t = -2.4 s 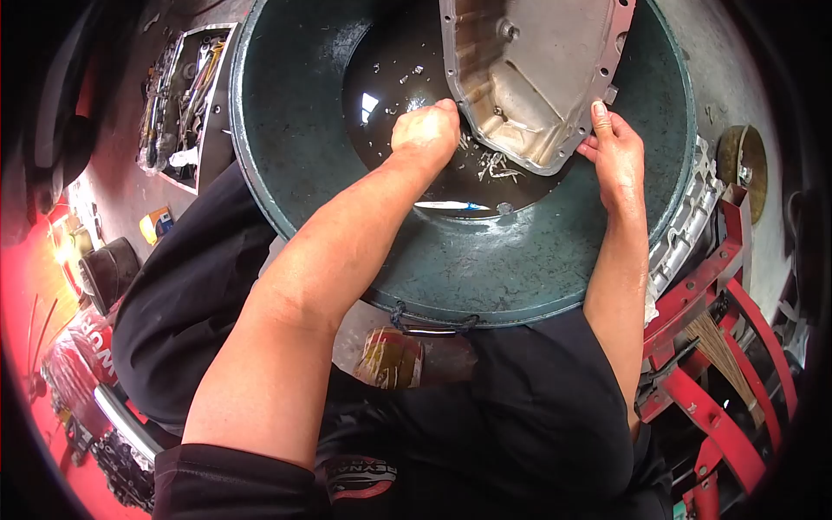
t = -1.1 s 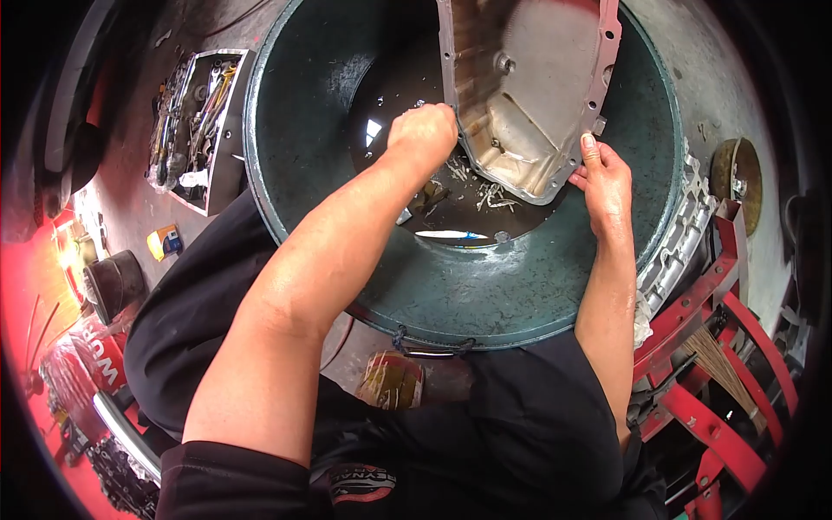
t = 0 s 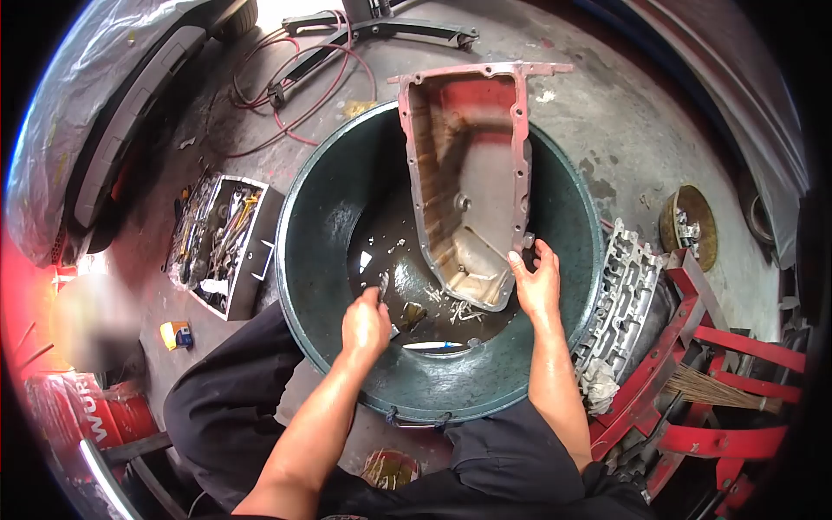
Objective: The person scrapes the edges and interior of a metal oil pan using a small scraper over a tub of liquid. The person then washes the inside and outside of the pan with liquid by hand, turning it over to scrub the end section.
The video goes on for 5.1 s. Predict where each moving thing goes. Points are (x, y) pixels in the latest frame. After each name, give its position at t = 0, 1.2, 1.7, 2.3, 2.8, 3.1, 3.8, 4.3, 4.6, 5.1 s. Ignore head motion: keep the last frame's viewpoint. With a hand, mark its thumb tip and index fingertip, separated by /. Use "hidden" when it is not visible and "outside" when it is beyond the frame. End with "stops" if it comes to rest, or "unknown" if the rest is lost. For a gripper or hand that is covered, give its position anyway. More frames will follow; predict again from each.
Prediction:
metal oil pan: (468, 185) (483, 181) (496, 202) (512, 197) (507, 190) (519, 192) (516, 197) stops
small scraper with yellow-green handle: (383, 286) hidden hidden (392, 259) (441, 210) (451, 209) (450, 207) (426, 211) stops
left hand: (384, 307)/(378, 295) (381, 357)/(381, 338) (383, 357)/(383, 337) (393, 274)/(392, 275) (437, 203)/(435, 212) (453, 211)/(449, 218) (455, 206)/(451, 214) (451, 200)/(445, 203) stops
right hand: (510, 256)/(541, 241) (551, 80)/(538, 61) (599, 168)/(587, 114) (585, 137)/(607, 95) (577, 126)/(589, 105) (584, 135)/(591, 113) (585, 134)/(593, 109) stops

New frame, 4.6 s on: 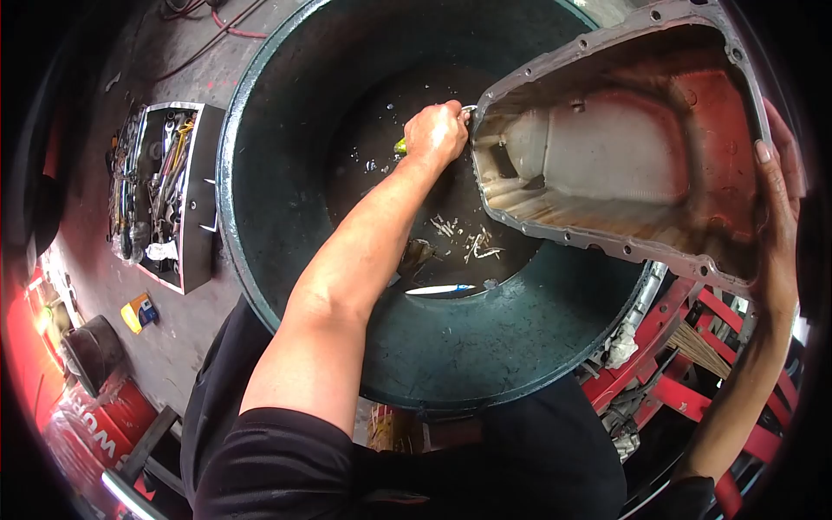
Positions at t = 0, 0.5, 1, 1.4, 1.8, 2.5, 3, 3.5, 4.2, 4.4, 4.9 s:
small scraper with yellow-green handle: (430, 131) (434, 128) (435, 131) (439, 127) (485, 112) (433, 105) (427, 85) (449, 120) (430, 79) (427, 93) (458, 114)
left hand: (467, 114)/(456, 120) (475, 115)/(465, 119) (474, 112)/(464, 119) (474, 111)/(466, 119) (487, 106)/(483, 123) (476, 100)/(473, 104) (469, 104)/(469, 102) (488, 97)/(480, 115) (462, 103)/(468, 91) (466, 106)/(467, 98) (481, 104)/(481, 121)

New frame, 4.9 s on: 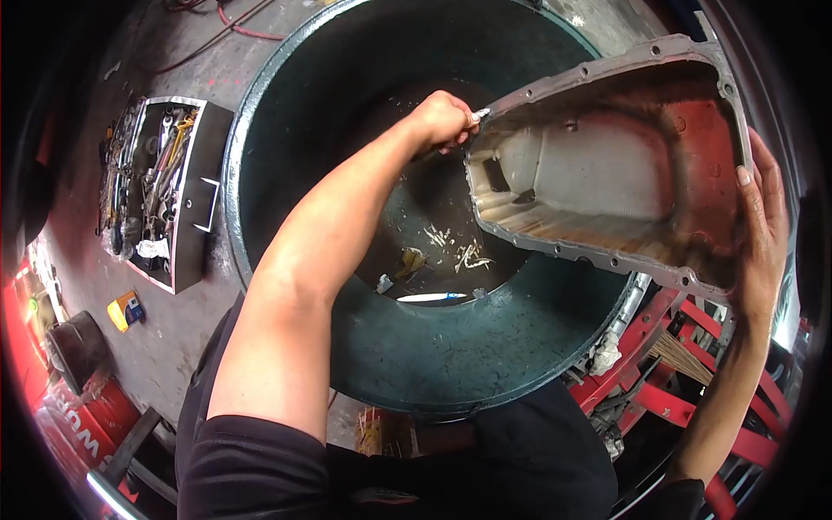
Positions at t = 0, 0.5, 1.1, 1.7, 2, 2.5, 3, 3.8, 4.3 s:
metal oil pan: (611, 169) (617, 169) (608, 233) (611, 259) (610, 260) (608, 257) (588, 272) (553, 267) (540, 295)
small scraper with yellow-green handle: (458, 129) (450, 139) (425, 136) (420, 134) (421, 137) (423, 143) (438, 151) (427, 160) (401, 184)
left hand: (481, 120)/(479, 136) (479, 140)/(477, 137) (465, 130)/(459, 132) (460, 133)/(461, 131) (468, 126)/(468, 127) (465, 143)/(458, 141) (455, 145)/(453, 163) (445, 149)/(441, 169) (423, 148)/(422, 174)
right hand: (747, 167)/(745, 132) (741, 184)/(740, 144) (707, 307)/(745, 259) (696, 332)/(736, 292) (696, 348)/(730, 307) (734, 241)/(745, 203) (736, 249)/(743, 257) (736, 263)/(738, 260) (723, 294)/(735, 288)

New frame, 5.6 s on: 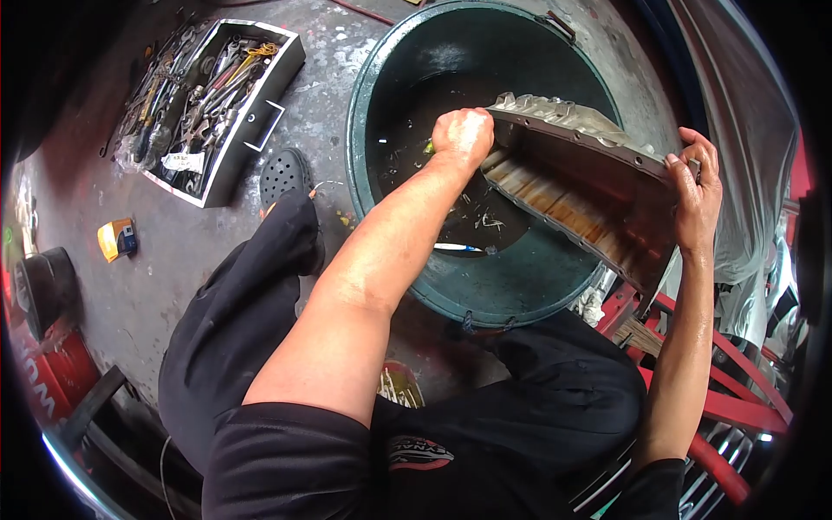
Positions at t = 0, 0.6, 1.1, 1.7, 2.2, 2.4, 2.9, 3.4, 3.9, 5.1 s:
metal oil pan: (588, 192) (593, 194) (592, 206) (595, 214) (595, 210) (594, 207) (599, 215) stops
small scraper with yellow-green handle: (450, 135) (476, 138) (500, 141) (486, 147) (474, 151) (455, 141) (505, 151) (497, 168) (504, 146) (511, 176)
left hand: (479, 127)/(476, 128) (506, 130)/(498, 135) (517, 135)/(517, 147) (515, 127)/(510, 134) (514, 136)/(507, 138) (507, 137)/(504, 137) (553, 155)/(549, 152) (556, 152)/(541, 157) (554, 158)/(552, 150) (553, 148)/(545, 152)
right hand: (673, 158)/(682, 166) (672, 155)/(679, 157) (668, 162)/(680, 160) (667, 176)/(680, 179) (665, 174)/(679, 175) (666, 170)/(677, 167) (664, 165)/(676, 151) (665, 170)/(675, 158) (668, 169)/(678, 158) (659, 170)/(672, 158)

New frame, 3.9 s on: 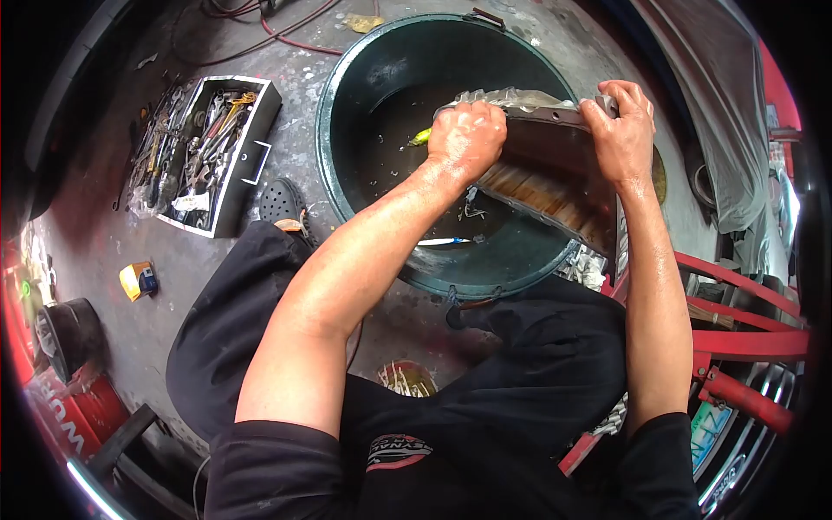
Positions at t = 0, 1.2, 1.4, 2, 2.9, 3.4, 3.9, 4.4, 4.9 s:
small scraper with yellow-green handle: (442, 131) (456, 155) (458, 159) (498, 125) (519, 144) (528, 121) (531, 119) (538, 120) (565, 119)
left hand: (488, 129)/(485, 124) (483, 121)/(480, 128) (489, 122)/(491, 132) (505, 116)/(509, 129) (504, 115)/(518, 125) (533, 110)/(544, 128) (531, 115)/(543, 134) (537, 114)/(547, 134) (565, 114)/(567, 132)
right hand: (587, 102)/(600, 91) (573, 104)/(588, 92) (577, 104)/(591, 91) (594, 99)/(610, 89) (606, 96)/(616, 93) (606, 88)/(621, 86) stops

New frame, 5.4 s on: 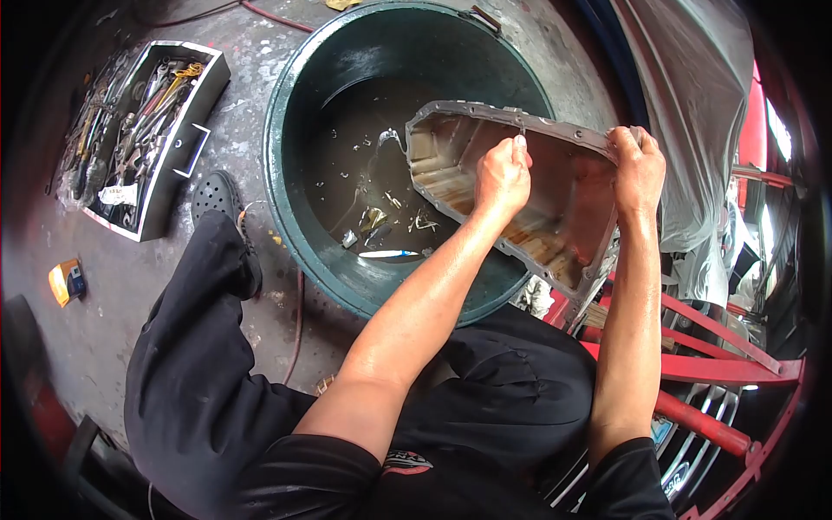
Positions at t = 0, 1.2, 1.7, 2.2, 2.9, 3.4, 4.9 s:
metal oil pan: (517, 186) (527, 186) (565, 151) (564, 144) (571, 146) stops
small scraper with yellow-green handle: (519, 143) (443, 129) (470, 53) (448, 57) (420, 59) (467, 53) (464, 57)
left hand: (520, 136)/(521, 164) (504, 125)/(491, 123) (521, 83)/(531, 79) (485, 80)/(505, 74) (459, 88)/(469, 79) (511, 86)/(522, 78) (514, 85)/(521, 81)
right hand: (612, 134)/(626, 131) (614, 126)/(624, 121) (607, 76)/(602, 80) (600, 61)/(597, 61) (601, 64)/(602, 64) (598, 58)/(599, 63) (601, 54)/(598, 64)

